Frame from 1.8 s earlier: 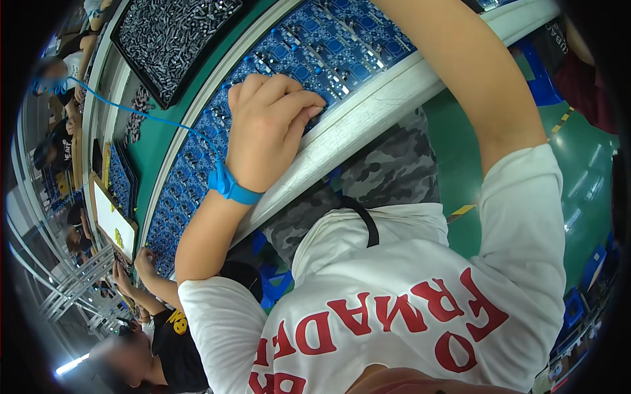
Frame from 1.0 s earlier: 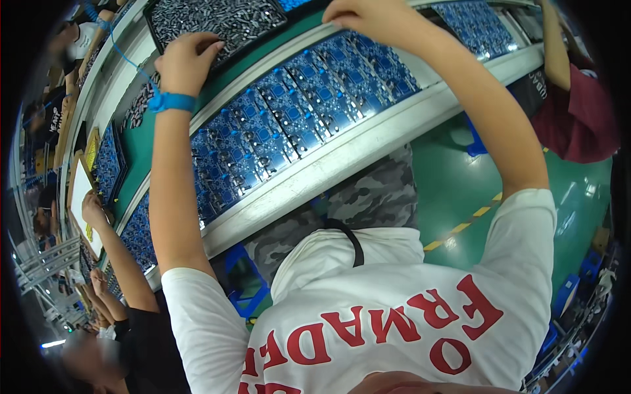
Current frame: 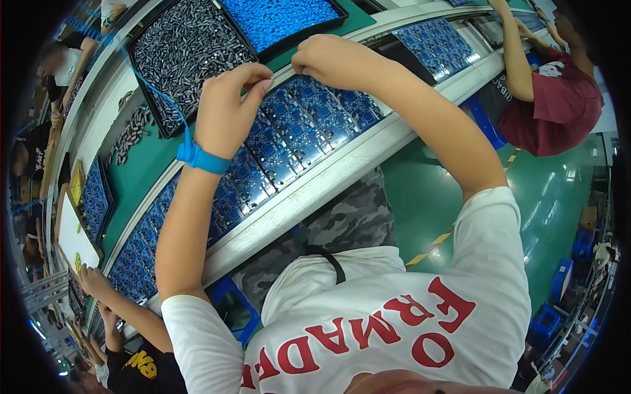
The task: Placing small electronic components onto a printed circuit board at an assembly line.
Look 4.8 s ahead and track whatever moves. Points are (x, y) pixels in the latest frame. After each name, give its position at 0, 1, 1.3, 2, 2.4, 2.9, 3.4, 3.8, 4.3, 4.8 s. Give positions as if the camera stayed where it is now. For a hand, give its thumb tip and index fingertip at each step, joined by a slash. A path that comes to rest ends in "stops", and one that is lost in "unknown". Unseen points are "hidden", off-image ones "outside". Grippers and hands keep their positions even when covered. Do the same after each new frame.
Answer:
left hand: (267, 79)/(269, 72) (287, 94)/(290, 90) (291, 97)/(294, 97) (294, 100)/(301, 100) (202, 72)/(200, 69) (256, 86)/(261, 84) (306, 111)/(308, 105) (307, 120)/(310, 117) (268, 78)/(271, 72) (198, 69)/(196, 65)
right hand: (304, 70)/(305, 68) (281, 25)/(280, 25) (268, 32)/(269, 33) (277, 23)/(275, 20) (320, 85)/(319, 83) (325, 90)/(324, 87) (270, 31)/(268, 30) (258, 31)/(256, 33) (283, 28)/(278, 23) (336, 112)/(332, 106)

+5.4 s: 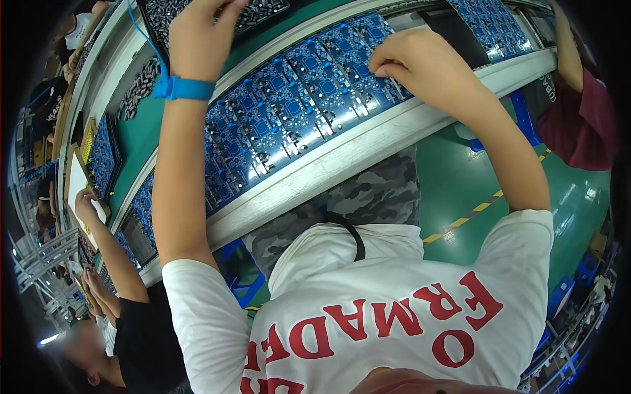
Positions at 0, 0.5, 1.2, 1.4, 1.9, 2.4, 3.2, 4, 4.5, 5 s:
left hand: (246, 1)/(248, 4) (319, 69)/(326, 58) (353, 107)/(362, 103) (359, 106)/(367, 102) (357, 119)/(356, 114) (345, 125)/(343, 120) outside (307, 21)/(314, 16) (323, 45)/(334, 35) (329, 50)/(336, 45)
right hand: (382, 69)/(378, 64) (379, 31)/(372, 24) outside outside outside outside (358, 16)/(352, 15) (353, 23)/(344, 19) outside outside

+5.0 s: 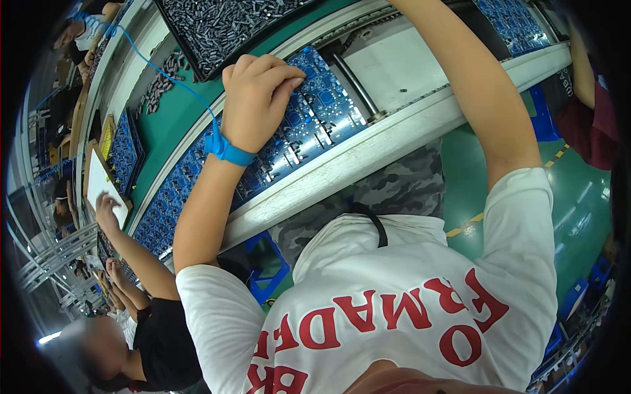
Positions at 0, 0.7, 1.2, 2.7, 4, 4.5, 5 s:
left hand: (295, 82)/(300, 77) (233, 20)/(233, 26) (235, 22)/(240, 22) (306, 104)/(317, 100) (253, 44)/(254, 36) (286, 114)/(291, 102) (319, 136)/(334, 130)
right hand: outside (321, 30)/(311, 25) (334, 66)/(330, 63) outside (349, 96)/(346, 92) (358, 98)/(345, 93) outside

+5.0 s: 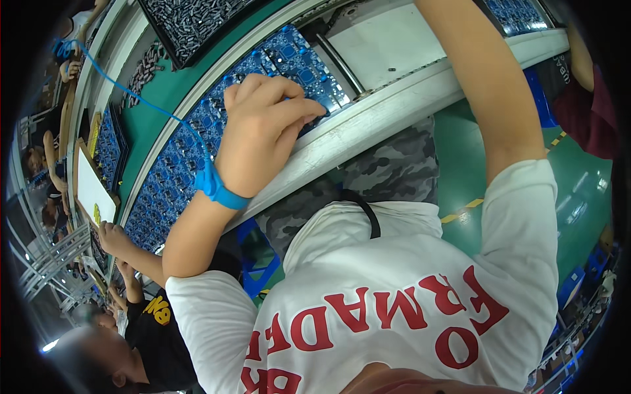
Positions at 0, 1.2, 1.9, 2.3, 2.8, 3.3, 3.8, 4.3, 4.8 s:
blue circuit board panel: (515, 15) outside (446, 8) (408, 22) (395, 35) stops
left hand: (300, 117)/(315, 110) (301, 130)/(317, 119) (288, 110)/(304, 97) (196, 27)/(196, 17) (227, 2)/outside outside (283, 35)/(288, 26) (299, 39)/(309, 35) (307, 36)/(316, 34)
right hand: outside (539, 28)/(534, 21) (485, 48)/(477, 43) (453, 76)/(444, 69) (391, 7)/(377, 3) (328, 8)/(326, 5) outside outside outside

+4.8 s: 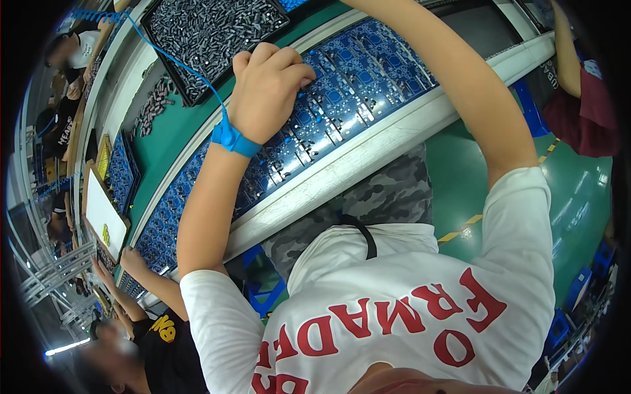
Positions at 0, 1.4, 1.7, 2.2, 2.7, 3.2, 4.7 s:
left hand: (302, 78)/(310, 76) (296, 97)/(304, 86) (311, 104)/(321, 98) (317, 104)/(325, 101) (317, 106)/(326, 103) (227, 38)/(225, 33) (309, 110)/(315, 104)
right hand: outside (331, 54)/(326, 52) outside outside (326, 24)/(326, 19) (348, 93)/(349, 90) (358, 94)/(356, 90)

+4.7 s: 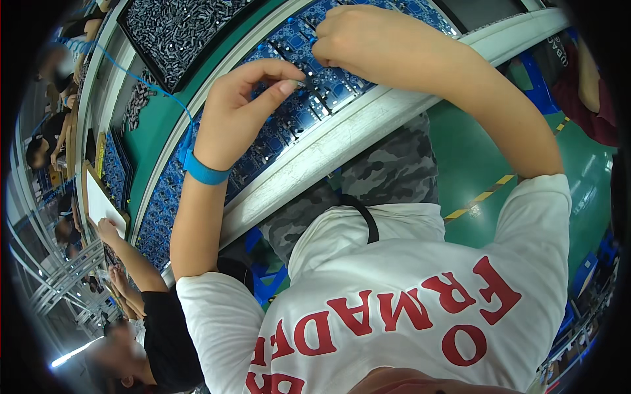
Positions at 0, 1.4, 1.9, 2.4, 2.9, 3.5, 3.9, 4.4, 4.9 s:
left hand: (291, 83)/(298, 75) (254, 20)/(255, 16) (207, 9)/(208, 6) (285, 21)/(290, 12) (299, 24)/(305, 13) (310, 29)/(316, 28) (309, 29)/(314, 28) (308, 28)/(317, 28) (213, 5)/(213, 2)
right hand: (346, 61)/(344, 58) outside outside outside outside outside outside outside (343, 18)/(340, 16)

